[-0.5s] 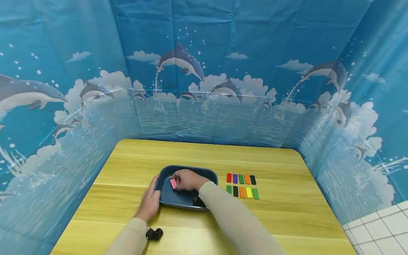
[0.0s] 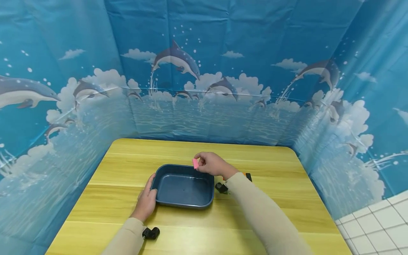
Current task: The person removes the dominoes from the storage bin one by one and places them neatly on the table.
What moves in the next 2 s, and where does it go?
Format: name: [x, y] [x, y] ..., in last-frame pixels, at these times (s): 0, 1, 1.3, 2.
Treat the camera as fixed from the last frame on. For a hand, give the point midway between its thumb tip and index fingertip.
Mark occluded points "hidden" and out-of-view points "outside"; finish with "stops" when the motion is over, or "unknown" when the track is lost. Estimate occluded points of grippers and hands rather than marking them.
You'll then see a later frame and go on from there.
pink domino: [196, 164] [247, 166] stops
right hand: [202, 164] [253, 167] [253, 168] [258, 171]

